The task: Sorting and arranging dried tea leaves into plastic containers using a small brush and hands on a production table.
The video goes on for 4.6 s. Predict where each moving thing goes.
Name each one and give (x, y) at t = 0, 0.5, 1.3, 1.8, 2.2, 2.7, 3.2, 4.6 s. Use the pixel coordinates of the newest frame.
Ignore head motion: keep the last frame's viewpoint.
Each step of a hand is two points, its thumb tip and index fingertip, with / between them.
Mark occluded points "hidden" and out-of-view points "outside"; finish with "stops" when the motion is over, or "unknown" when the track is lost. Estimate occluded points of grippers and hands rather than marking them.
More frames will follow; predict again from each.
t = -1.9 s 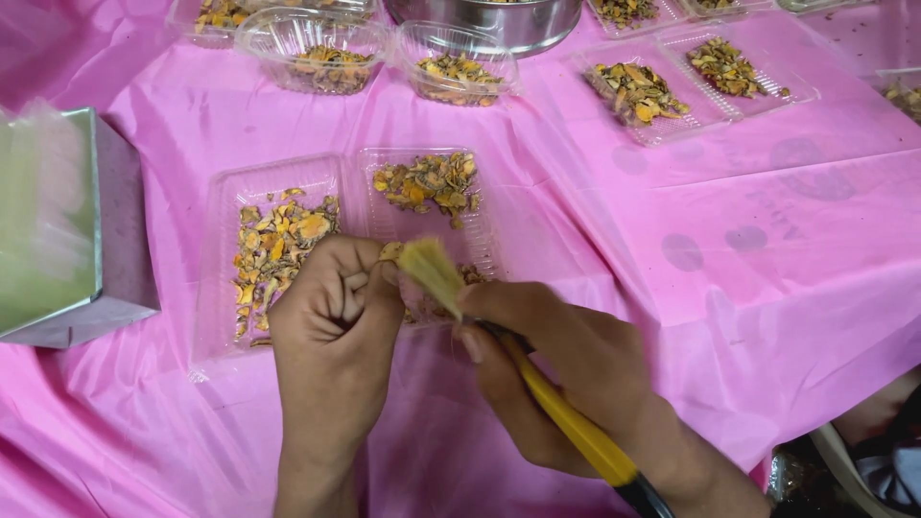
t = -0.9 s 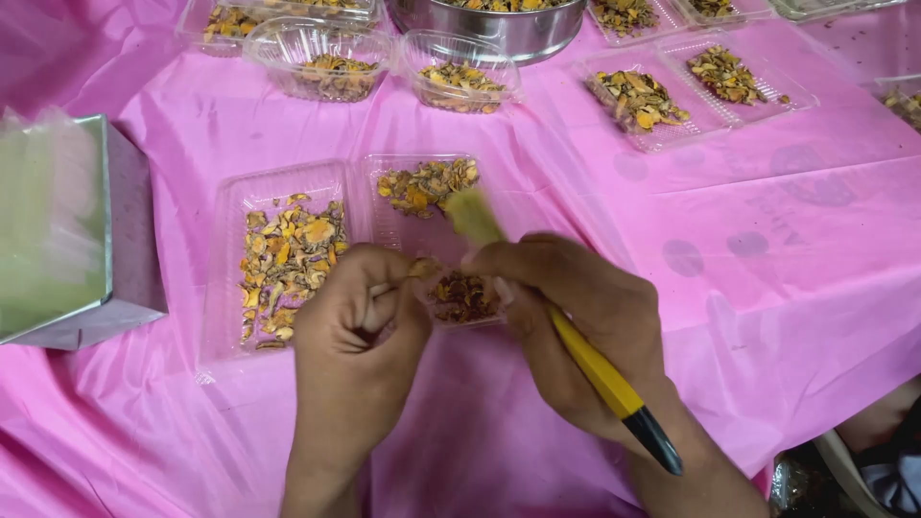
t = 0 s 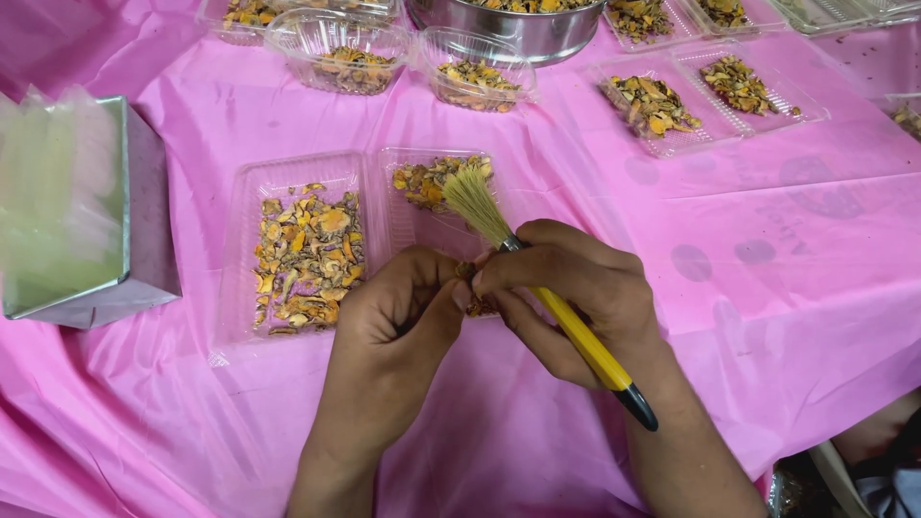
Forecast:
yellow-handled brush: (550, 298) (568, 300) (557, 311) (608, 343) (599, 353) (592, 361) (630, 334) (485, 153)
left hand: (464, 283)/(470, 303) (474, 290)/(481, 305) (478, 293)/(480, 299) (452, 282)/(443, 307) (450, 277)/(448, 298) (453, 279)/(452, 297) (450, 284)/(445, 303) (404, 289)/(415, 293)
right hand: (490, 281)/(483, 283) (497, 277)/(499, 267) (500, 268)/(509, 261) (569, 314)/(530, 283) (543, 313)/(538, 287) (550, 334)/(518, 299) (559, 311)/(566, 257) (437, 148)/(431, 151)

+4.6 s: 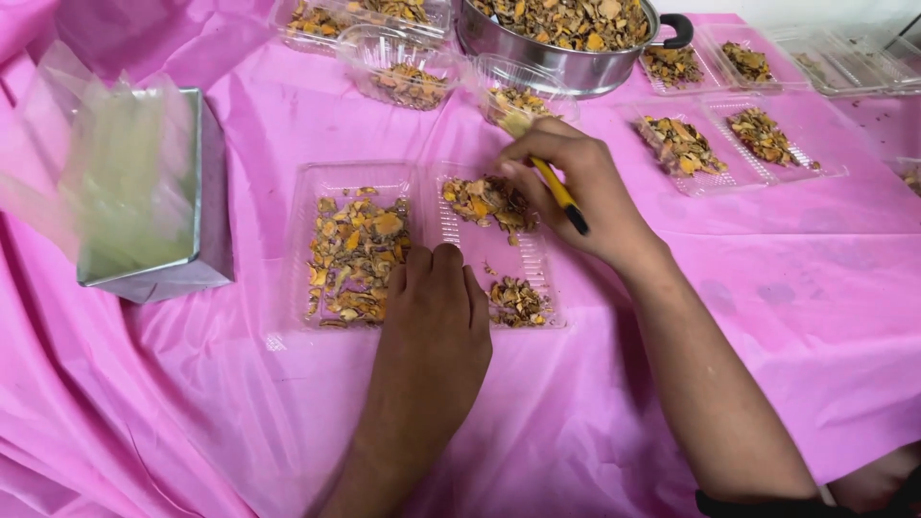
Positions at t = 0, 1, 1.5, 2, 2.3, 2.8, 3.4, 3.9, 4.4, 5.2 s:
yellow-handled brush: (545, 174) (570, 285) (619, 283) (606, 284) (605, 284) (617, 369) (624, 372) (619, 303) (630, 297) (665, 337)
small dried yellow-brown piece: hidden hidden (539, 284) (530, 282) (527, 282) (501, 269) (502, 269) (540, 288) (550, 295) (513, 269)
left hand: (456, 294)/(463, 298) (470, 280)/(469, 295) (526, 300)/(541, 291) (519, 295)/(528, 294) (516, 299)/(519, 303) (486, 281)/(478, 305) (487, 290)/(490, 303) (526, 303)/(531, 316) (536, 311)/(543, 319) (503, 279)/(513, 288)
right hand: (502, 165)/(494, 168) (522, 298)/(517, 301) (549, 286)/(550, 275) (541, 283)/(543, 275) (538, 284)/(541, 283) (572, 340)/(566, 322) (576, 347)/(559, 333) (565, 295)/(559, 284) (567, 295)/(561, 293) (608, 288)/(632, 268)

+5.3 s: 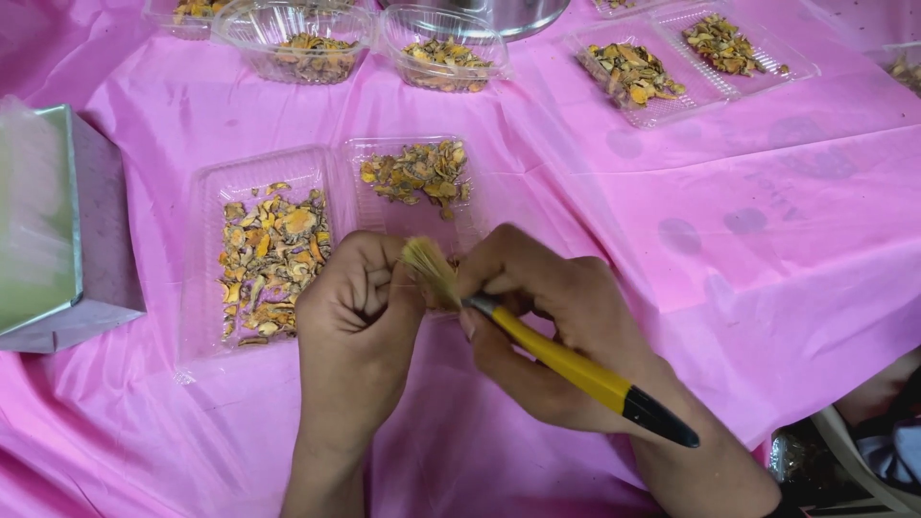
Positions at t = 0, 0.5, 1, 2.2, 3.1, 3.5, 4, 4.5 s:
yellow-handled brush: (541, 345) (591, 287) (497, 164) (513, 266) (501, 268) (504, 263) (519, 277) (558, 281)
small dried yellow-brown piece: (412, 253) (431, 262) hidden hidden hidden hidden hidden hidden
left hand: (415, 261)/(425, 277) (421, 272)/(429, 272) (380, 272)/(386, 261) (420, 276)/(426, 270) (430, 277)/(439, 269) (441, 283)/(450, 282) (447, 301)/(451, 311) (426, 289)/(429, 306)
right hand: (470, 316)/(474, 308) (516, 243)/(489, 240) (422, 154)/(435, 170) (488, 269)/(487, 281) (451, 261)/(448, 268) (453, 254)/(458, 260) (451, 289)/(455, 279) (483, 263)/(484, 205)

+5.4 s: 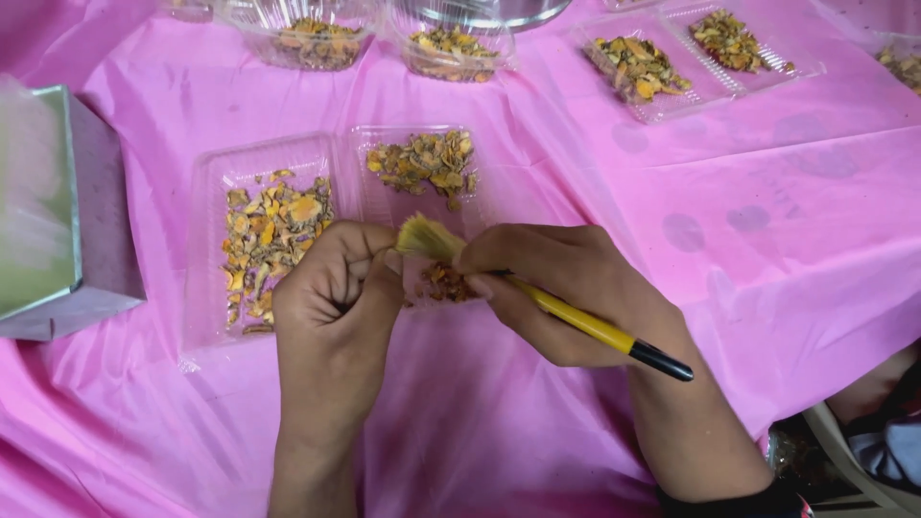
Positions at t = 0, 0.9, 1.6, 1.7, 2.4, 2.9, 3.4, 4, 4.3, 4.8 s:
yellow-handled brush: (538, 298) (506, 284) (550, 367) (516, 361) (516, 303) (443, 127) (470, 236) (546, 255) (539, 277) (520, 301)
small dried yellow-brown piece: (401, 245) (426, 261) (395, 249) (386, 245) (424, 267) hidden hidden hidden hidden hidden
small dried yellow-brown piece: hidden hidden hidden hidden hidden hidden hidden (457, 252) (452, 258) (438, 282)
left hand: (392, 253)/(403, 273) (421, 274)/(431, 284) (390, 257)/(391, 278) (382, 254)/(384, 277) (421, 278)/(420, 281) (372, 271)/(373, 269) (364, 262)/(366, 265) (445, 276)/(453, 254) (445, 279)/(454, 284) (428, 303)/(427, 311)
right hand: (485, 278)/(467, 277) (436, 277)/(438, 251) (497, 333)/(487, 290) (446, 312)/(440, 292) (444, 264)/(441, 262) (388, 120)/(399, 130) (424, 251)/(433, 262) (466, 255)/(469, 248) (470, 259)/(467, 252) (454, 286)/(447, 279)

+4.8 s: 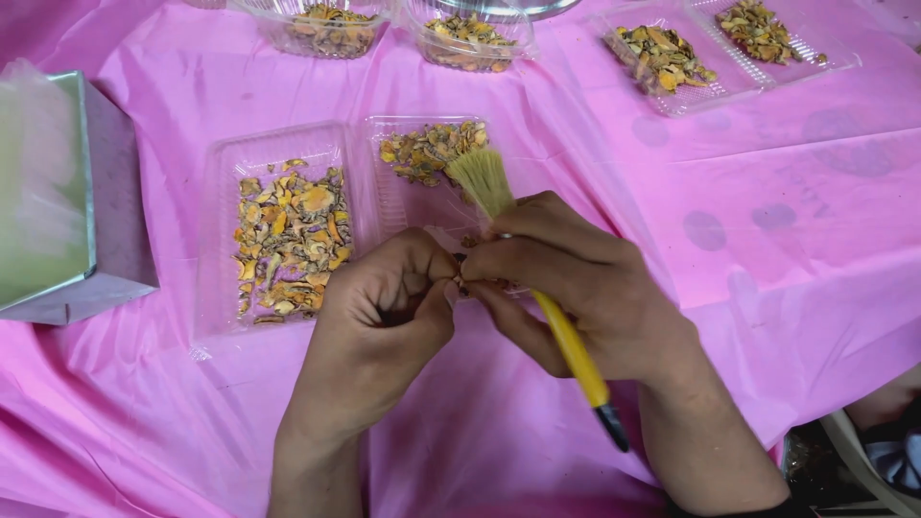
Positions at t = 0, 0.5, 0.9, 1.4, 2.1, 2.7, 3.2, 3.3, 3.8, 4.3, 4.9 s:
yellow-handled brush: (544, 298) (649, 323) (566, 318) (601, 302) (626, 371) (589, 302) (513, 124) (504, 127) (537, 246) (529, 244) (607, 255)
small dried yellow-brown piece: (459, 275) (452, 282) (465, 290) (486, 288) (442, 280) hidden hidden hidden hidden hidden hidden
left hand: (448, 296)/(447, 304) (446, 294)/(439, 303) (454, 296)/(446, 314) (469, 301)/(477, 289) (450, 289)/(455, 288) (475, 288)/(473, 296) (446, 264)/(439, 278) (420, 253)/(416, 263) (392, 244)/(392, 256) (416, 248)/(415, 254) (494, 236)/(504, 241)
right hand: (477, 280)/(470, 273) (570, 302)/(564, 256) (475, 310)/(475, 278) (510, 276)/(497, 270) (520, 325)/(507, 291) (489, 274)/(484, 283) (429, 111)/(457, 125) (432, 125)/(442, 138) (480, 241)/(450, 237) (480, 242)/(475, 257) (538, 192)/(530, 170)

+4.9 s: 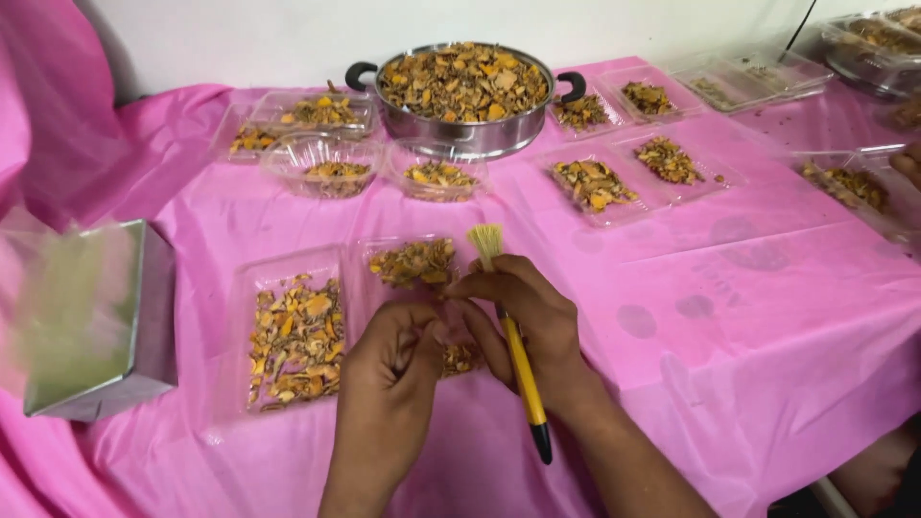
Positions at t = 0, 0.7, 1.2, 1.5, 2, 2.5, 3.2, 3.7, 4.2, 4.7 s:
yellow-handled brush: (515, 342) (487, 392) (486, 394) (509, 378) (503, 397) (508, 377) (527, 410) (485, 412) (515, 401) (518, 391)
small dried yellow-brown piece: hidden (416, 337) (413, 330) (421, 337) (429, 341) (427, 338) (417, 337) (320, 375) (352, 363) (396, 345)
left hand: (441, 332)/(447, 335) (407, 348)/(427, 341) (408, 339)/(416, 347) (417, 348)/(421, 348) (425, 355)/(432, 357) (414, 347)/(432, 350) (418, 346)/(430, 350) (329, 374)/(358, 366) unknown
right hand: (464, 299)/(456, 285) (439, 347)/(441, 337) (438, 341)/(419, 332) (435, 340)/(434, 336) (440, 353)/(441, 343) (436, 337)/(435, 337) (464, 377)/(473, 357) (448, 371)/(433, 360) (490, 386)/(461, 357) (469, 363)/(470, 360)

